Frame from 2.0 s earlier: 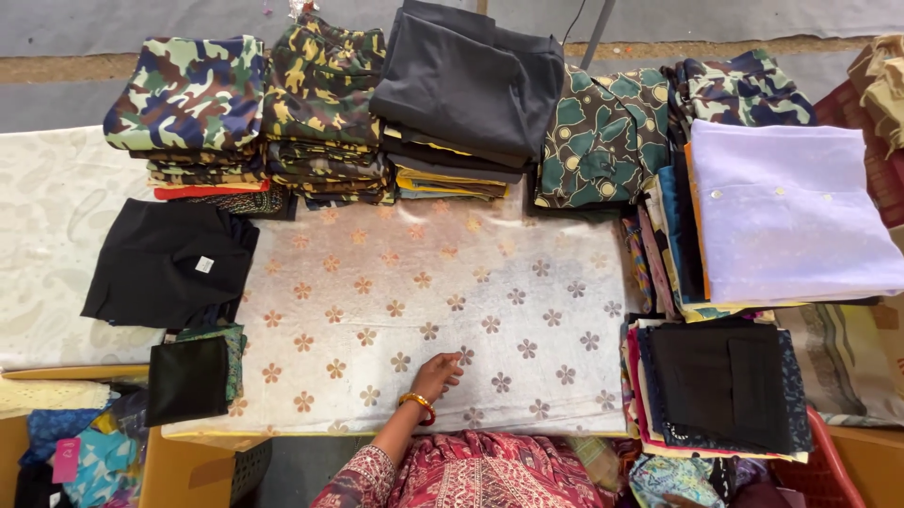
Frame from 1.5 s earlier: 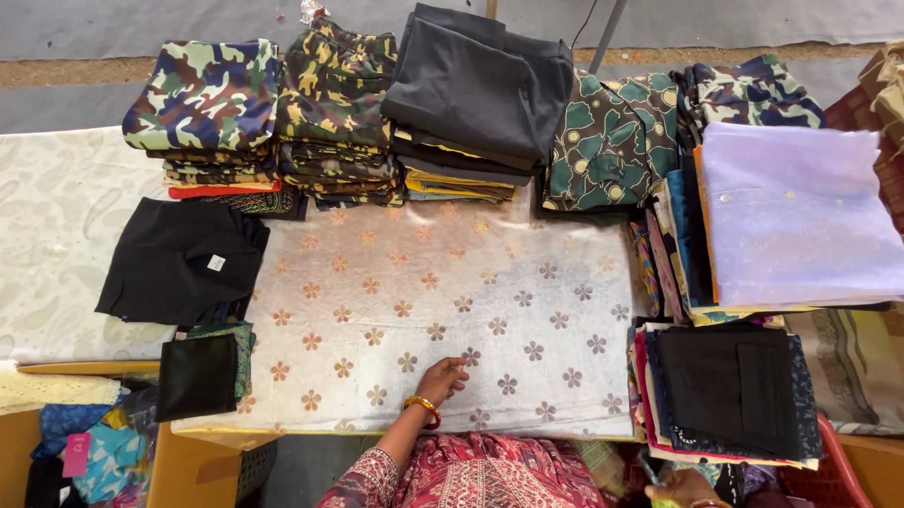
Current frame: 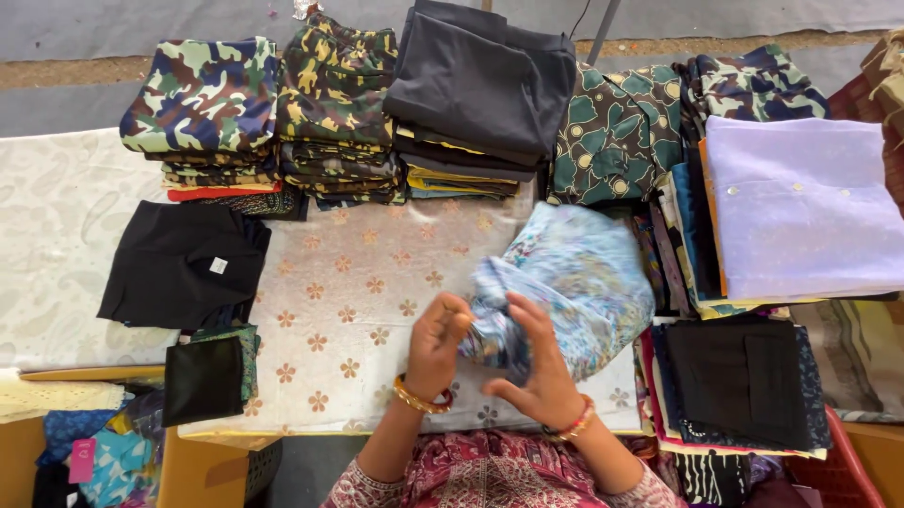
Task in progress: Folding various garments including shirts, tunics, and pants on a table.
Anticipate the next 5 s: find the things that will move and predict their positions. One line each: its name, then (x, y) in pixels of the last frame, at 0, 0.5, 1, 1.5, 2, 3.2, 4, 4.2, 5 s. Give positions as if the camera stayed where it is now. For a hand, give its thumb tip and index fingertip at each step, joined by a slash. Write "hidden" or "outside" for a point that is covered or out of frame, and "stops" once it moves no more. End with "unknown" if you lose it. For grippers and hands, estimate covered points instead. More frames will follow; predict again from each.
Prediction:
light blue patterned garment: (565, 289) (505, 283) (441, 274) (441, 263) (455, 265) (469, 244) (457, 273) (457, 271) (470, 284)
left hand: (464, 316)/(467, 321) (320, 288)/(327, 290) (200, 294)/(207, 298) (254, 341)/(259, 343) (276, 337)/(280, 340) (295, 318)/(295, 303) (319, 359)/(318, 348) (321, 362)/(319, 352) (338, 378)/(344, 365)
right hand: (489, 382)/(519, 305) (573, 308)/(567, 295) (567, 343)/(560, 328) (576, 348)/(560, 329) (577, 336)/(580, 335) (616, 308)/(621, 290) (615, 339)/(622, 335) (615, 362)/(604, 344) (598, 386)/(601, 378)

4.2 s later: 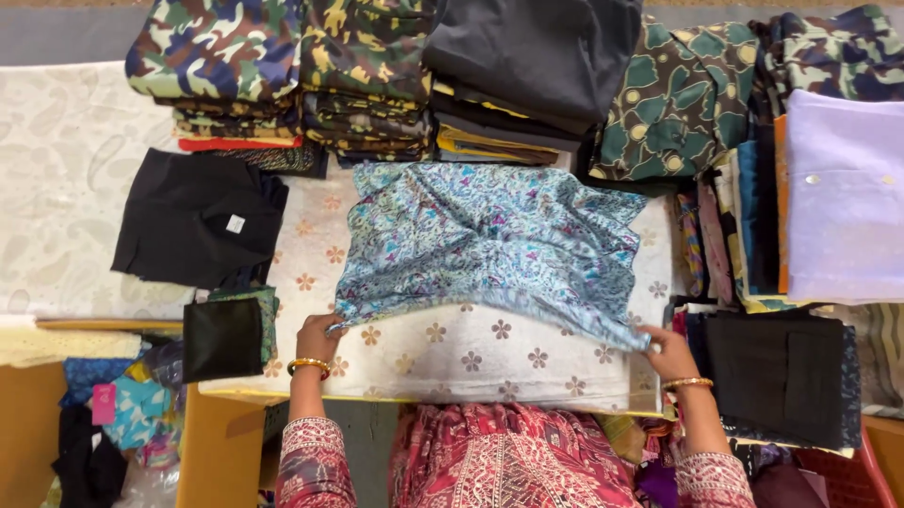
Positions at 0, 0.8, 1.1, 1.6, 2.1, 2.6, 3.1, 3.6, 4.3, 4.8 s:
light blue patterned garment: (487, 243) (498, 255) (496, 314) (503, 289) (505, 275) (483, 250) (508, 208) (515, 232) (631, 251) (617, 298)
left hand: (343, 330)/(341, 319) (360, 345)/(366, 332) (345, 385)/(350, 376) (350, 321)/(348, 311) (354, 300)/(362, 304) (322, 329)/(326, 320) (331, 304)/(329, 302) (513, 336)/(512, 335) (525, 337)/(529, 337) (552, 327)/(587, 334)
right hand: (646, 347)/(637, 328) (623, 367)/(625, 358) (622, 404)/(632, 402) (650, 324)/(647, 317) (647, 323)/(642, 323) (622, 330)/(615, 315) (636, 301)/(642, 294) (530, 337)/(534, 332) (537, 348)/(544, 343) (502, 403)/(506, 396)

